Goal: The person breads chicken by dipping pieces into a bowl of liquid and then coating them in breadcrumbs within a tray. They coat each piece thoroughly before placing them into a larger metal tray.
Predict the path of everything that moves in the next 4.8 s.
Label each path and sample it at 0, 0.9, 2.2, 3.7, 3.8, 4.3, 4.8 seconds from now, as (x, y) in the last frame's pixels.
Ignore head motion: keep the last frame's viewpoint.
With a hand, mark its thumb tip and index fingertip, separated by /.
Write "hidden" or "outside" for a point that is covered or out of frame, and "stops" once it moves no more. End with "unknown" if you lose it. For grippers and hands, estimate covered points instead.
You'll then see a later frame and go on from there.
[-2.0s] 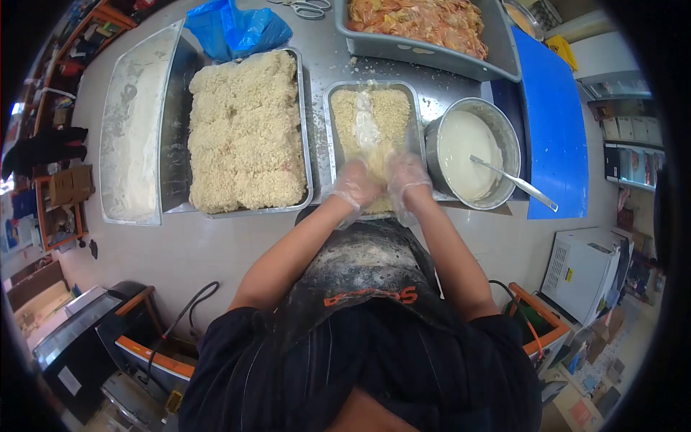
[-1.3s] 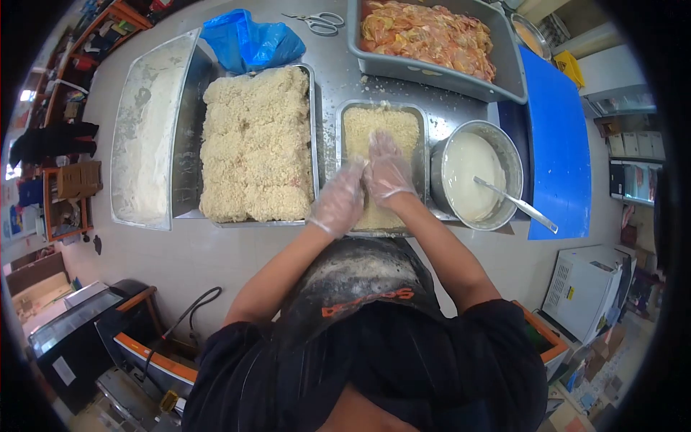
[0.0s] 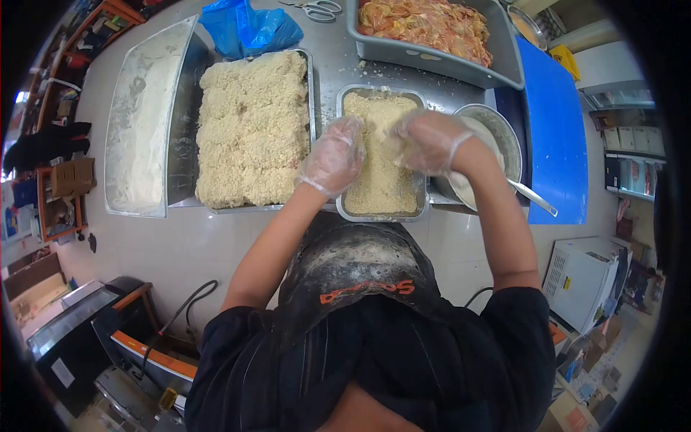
chicken piece: (397, 144) (379, 137) (348, 84) (225, 74) stops
left hand: (357, 148)/(360, 123) (364, 172)/(366, 153) (303, 94)/(340, 93) (212, 103)/(193, 92) (216, 114)/(195, 101) (231, 189)/(200, 176) (273, 108)/(234, 88)
right hand: (403, 157)/(407, 140) (373, 158)/(378, 131) (339, 80)/(342, 47) (452, 42)/(453, 48) (473, 37)/(473, 42) (396, 9)/(397, 5) outside

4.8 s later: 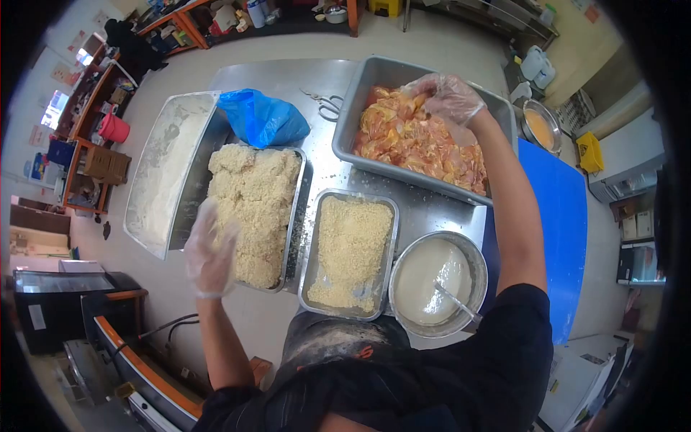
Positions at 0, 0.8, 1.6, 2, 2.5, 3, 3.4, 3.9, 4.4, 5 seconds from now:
chicken piece: (411, 100) (297, 236) (317, 278) (360, 285) (382, 303) (376, 301) (379, 299) (407, 279) (434, 260) (426, 279)
left hand: (234, 228)/(212, 202) (306, 239)/(314, 220) (328, 273)/(340, 260) (363, 287)/(366, 258) (373, 298)/(378, 285) (375, 287)/(382, 285) (373, 286)/(381, 277) (334, 269)/(337, 257) (283, 272)/(284, 262) (311, 303)/(310, 292)
right hand: (429, 105)/(410, 96) (298, 237)/(309, 225) (338, 284)/(342, 269) (370, 285)/(382, 280) (400, 295)/(405, 283) (393, 292)/(397, 283) (400, 290)/(403, 280) (420, 288)/(425, 277) (447, 247)/(458, 249) (430, 271)/(436, 270)

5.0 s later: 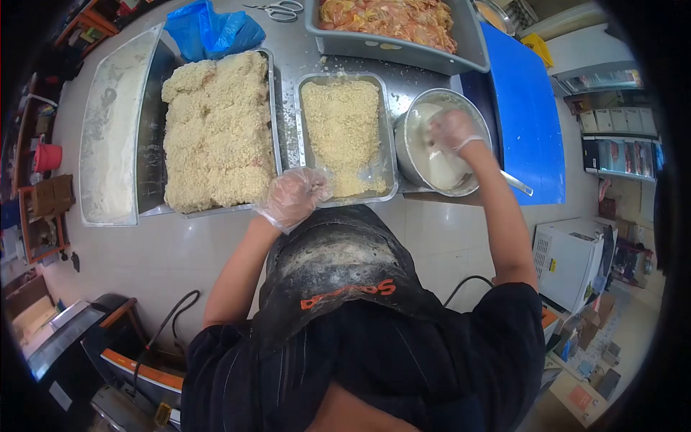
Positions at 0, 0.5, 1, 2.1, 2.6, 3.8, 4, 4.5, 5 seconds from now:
chicken piece: (434, 138) (439, 123) (424, 144) (338, 129) (338, 129) (344, 142) (341, 132) (331, 120) (331, 120)
left hand: (327, 191)/(321, 181) (332, 212)/(331, 205) (334, 213)/(330, 204) (348, 181)/(340, 179) (351, 170)/(342, 164) (327, 169)/(330, 150) (315, 132)/(317, 117) (331, 179)/(321, 175) (320, 149)/(299, 117)
right hand: (435, 130)/(439, 130) (465, 115)/(473, 115) (441, 136)/(448, 134) (351, 159)/(348, 165) (350, 160)/(352, 165) (356, 148)/(337, 129) (362, 143)/(343, 121) (352, 174)/(359, 168) (338, 147)/(346, 137)

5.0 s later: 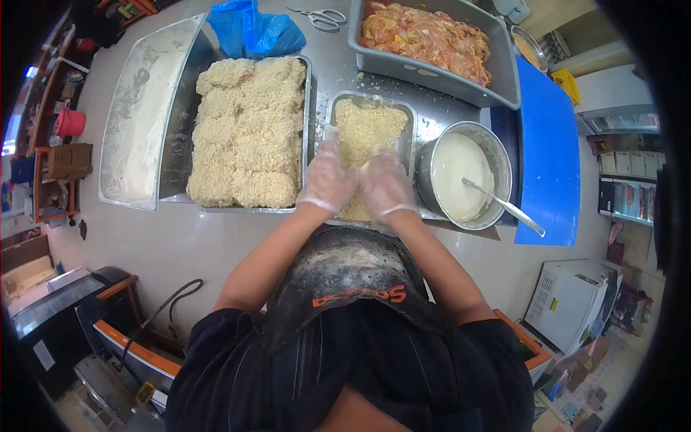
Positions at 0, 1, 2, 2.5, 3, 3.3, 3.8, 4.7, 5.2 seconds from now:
chicken piece: (363, 140) (374, 145) (220, 95) (226, 91) (218, 98) stops
chicken piece: hidden hidden hidden hidden hidden hidden (448, 23) (410, 62) (392, 85)
left hand: (348, 167)/(332, 132) (352, 189)/(350, 165) (211, 92)/(193, 85) (212, 86)/(196, 77) (222, 107)/(191, 92) (220, 136)/(186, 125) (231, 128)/(201, 117) (412, 53)/(407, 49) (387, 80)/(397, 68)
right hand: (365, 167)/(374, 158) (380, 153)/(379, 135) (219, 92)/(236, 89) (244, 107)/(249, 107) (433, 42)/(439, 47) (422, 36)/(425, 36) (448, 14)/(446, 9) (421, 54)/(411, 57) (427, 78)/(423, 79)

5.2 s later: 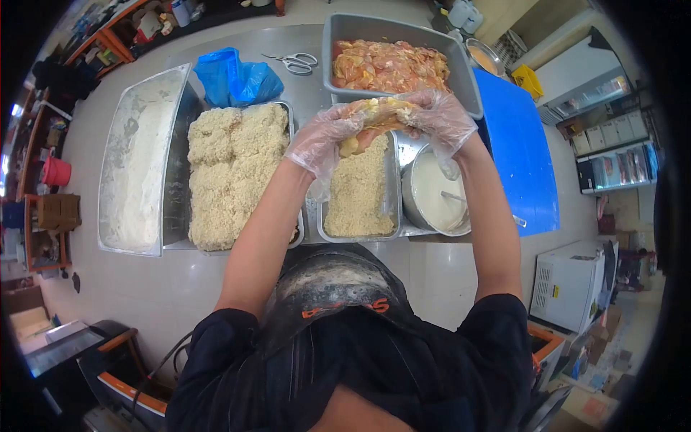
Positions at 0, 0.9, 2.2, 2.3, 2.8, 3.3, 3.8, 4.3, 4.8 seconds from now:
chicken piece: (369, 121) (455, 164) (430, 188) (434, 176) (453, 175) (447, 181) (432, 192) (399, 153) (348, 170)
left hand: (365, 117)/(371, 105) (419, 181)/(419, 162) (299, 201)/(293, 183) (303, 207)/(299, 188) (351, 245)/(352, 241) (347, 241)/(348, 238) (355, 257)/(357, 251) (336, 210)/(329, 203) (341, 209)/(334, 204)
right hand: (397, 111)/(394, 111) (480, 153)/(483, 147) (425, 188)/(425, 183) (449, 171)/(449, 165) (477, 166)/(477, 157) (468, 173)/(470, 164) (458, 189)/(457, 184) (431, 165)/(422, 162) (360, 180)/(369, 172)

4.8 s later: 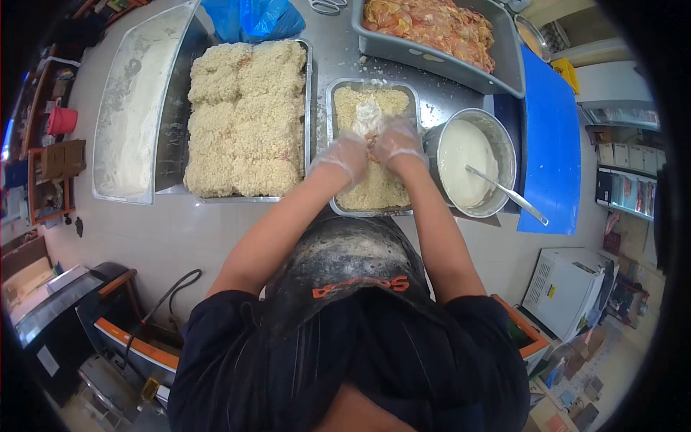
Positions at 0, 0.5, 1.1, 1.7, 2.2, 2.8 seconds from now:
chicken piece: (368, 122) (375, 117) (379, 127) (372, 122) (382, 129) (375, 120)
left hand: (355, 164)/(347, 158) (383, 156)/(368, 138) (363, 151)/(366, 121) (363, 182)/(365, 162) (359, 176)/(359, 153) (357, 171)/(350, 168)
right hand: (381, 136)/(391, 129) (392, 151)/(399, 142) (373, 146)/(375, 134) (360, 118)/(377, 102) (389, 136)/(380, 112) (389, 152)/(394, 149)

